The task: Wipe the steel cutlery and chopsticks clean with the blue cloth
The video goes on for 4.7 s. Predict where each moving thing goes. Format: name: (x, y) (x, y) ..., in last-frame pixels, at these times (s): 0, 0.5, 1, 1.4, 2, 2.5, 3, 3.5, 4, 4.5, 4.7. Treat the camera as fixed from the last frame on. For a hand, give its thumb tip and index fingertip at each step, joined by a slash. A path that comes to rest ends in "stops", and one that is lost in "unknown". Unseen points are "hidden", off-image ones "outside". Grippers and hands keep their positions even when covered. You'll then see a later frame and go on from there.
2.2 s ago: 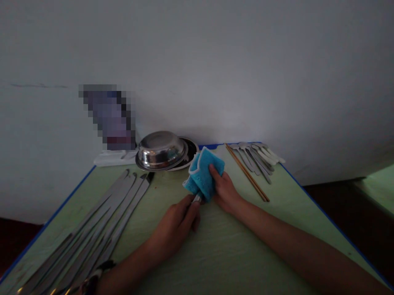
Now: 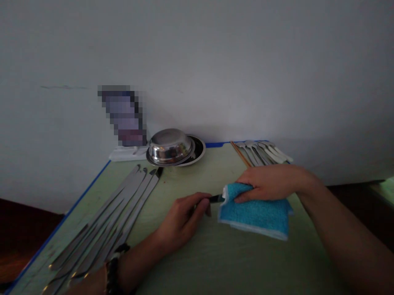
blue cloth: (255, 211) (264, 212) (240, 228) (248, 229) (267, 211) (268, 199) (278, 201) (280, 205) (278, 206) stops
steel table knife: (222, 198) (227, 197) (242, 200) (211, 209) (227, 206) (232, 192) (235, 192) (236, 191) (234, 190) stops
left hand: (207, 203)/(213, 206) (207, 201)/(208, 201) (207, 212)/(206, 219) (203, 214)/(201, 231) (207, 217)/(198, 235) (196, 200)/(187, 224) (191, 195)/(186, 221) (189, 191)/(186, 217) (187, 187)/(185, 213) (186, 183)/(185, 210) (186, 184)/(184, 211)
right hand: (236, 205)/(246, 205) (244, 203)/(252, 203) (218, 219)/(229, 217) (229, 226)/(234, 221) (246, 212)/(253, 210) (252, 197)/(251, 199) (258, 196)/(255, 199) (257, 200)/(260, 202) (256, 202)/(261, 203) stops

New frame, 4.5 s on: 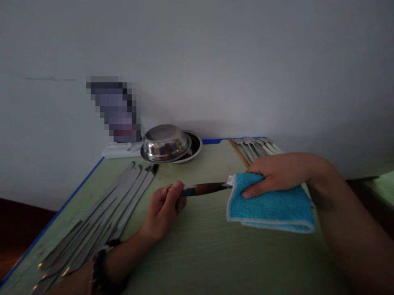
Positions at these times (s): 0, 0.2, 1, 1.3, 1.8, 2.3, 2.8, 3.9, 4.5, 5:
blue cloth: (271, 204) (270, 204) (267, 207) (265, 208) (267, 205) (235, 192) (257, 200) (286, 170) (277, 170) (243, 181)
steel table knife: (227, 185) (227, 185) (225, 188) (224, 188) (226, 181) (226, 152) (238, 156) (238, 164) (247, 159) (235, 154)
left hand: (179, 181)/(178, 208) (179, 181)/(177, 209) (181, 183)/(179, 210) (183, 185)/(179, 211) (187, 177)/(183, 202) (206, 125)/(204, 136) (219, 122)/(221, 131) (234, 149)/(229, 140) (249, 166)/(240, 149) (208, 174)/(214, 172)
right hand: (247, 199)/(254, 200) (247, 200)/(253, 200) (246, 204)/(252, 200) (245, 204)/(250, 200) (243, 195)/(248, 198) (233, 171)/(229, 176) (252, 180)/(253, 191) (286, 149)/(275, 160) (282, 150)/(268, 156) (250, 163)/(240, 168)

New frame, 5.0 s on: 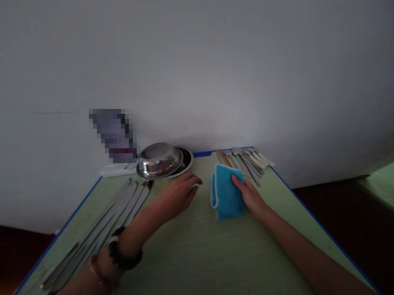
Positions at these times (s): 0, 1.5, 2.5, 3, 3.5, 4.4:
blue cloth: (228, 192) (194, 192) (227, 190) (235, 195) (243, 175) (224, 208)
steel table knife: (97, 221) (91, 219) (183, 183) (200, 190) (199, 199) (198, 196)
left hand: (196, 188)/(202, 185) (112, 207)/(109, 210) (182, 181)/(183, 180) (195, 193)/(200, 190) (195, 195)/(198, 197) (195, 194)/(198, 196)
right hand: (232, 176)/(226, 180) (195, 175)/(191, 180) (218, 182)/(212, 176) (232, 191)/(225, 184) (246, 162)/(244, 164) (220, 199)/(227, 204)

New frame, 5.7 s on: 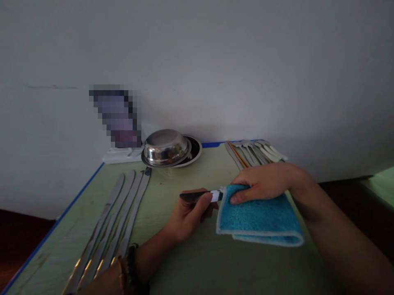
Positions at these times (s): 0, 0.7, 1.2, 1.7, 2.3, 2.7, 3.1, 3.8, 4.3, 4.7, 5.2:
blue cloth: (259, 216) (260, 209) (275, 190) (251, 204) (257, 187) (198, 201) (194, 203) (198, 221) (213, 207) (211, 213) (228, 161)
steel table knife: (221, 195) (224, 193) (227, 177) (219, 187) (224, 171) (182, 165) (190, 169) (179, 176) (192, 186) (191, 187) (195, 191)
left hand: (212, 194)/(215, 208) (213, 196)/(215, 210) (189, 176)/(192, 198) (208, 185)/(206, 205) (188, 172)/(190, 177) (161, 143)/(167, 137) (170, 137)/(173, 136) (161, 143)/(153, 152) (149, 175)/(146, 176) unknown
right hand: (232, 205)/(238, 206) (241, 201)/(242, 205) (255, 176)/(251, 183) (233, 193)/(233, 199) (239, 176)/(244, 187) (194, 180)/(199, 192) (194, 181)/(197, 190) (189, 195)/(198, 208) (213, 197)/(214, 197) (203, 191)/(200, 182) (233, 149)/(237, 162)

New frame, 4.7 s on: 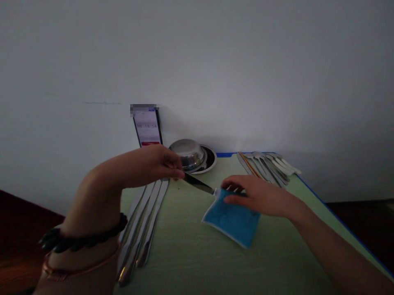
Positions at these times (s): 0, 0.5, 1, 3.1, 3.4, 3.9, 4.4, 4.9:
blue cloth: (233, 218) (249, 170) (224, 199) hidden (226, 178) (225, 175) (242, 178) (220, 177)
steel table knife: (214, 192) (220, 195) (220, 194) (235, 210) (225, 205) (222, 200) (230, 201) (217, 201)
right hand: (225, 196)/(221, 189) (255, 159)/(258, 172) (228, 193)/(233, 199) unknown

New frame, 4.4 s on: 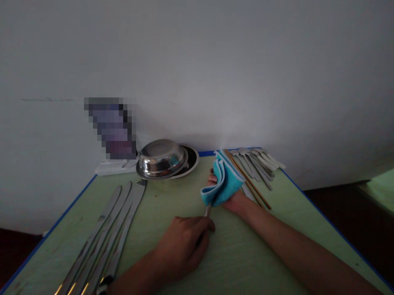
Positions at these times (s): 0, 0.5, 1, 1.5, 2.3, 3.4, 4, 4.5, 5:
blue cloth: (222, 181) (198, 182) (209, 176) (209, 180) hidden (226, 179) (222, 179) (210, 181) (210, 176)
steel table knife: (209, 208) (193, 211) (202, 190) (204, 200) (208, 200) (210, 210) (208, 210) (206, 210) (200, 203)
left hand: (207, 234)/(215, 235) (201, 212)/(205, 216) (203, 213)/(209, 215) (204, 220)/(212, 222) (199, 232)/(210, 239) (207, 237)/(214, 240) (207, 236)/(213, 240) (205, 229)/(213, 223) (201, 208)/(196, 193)
right hand: (213, 169)/(214, 173) (208, 172)/(200, 174) (215, 174)/(212, 174) (215, 171)/(206, 171) unknown

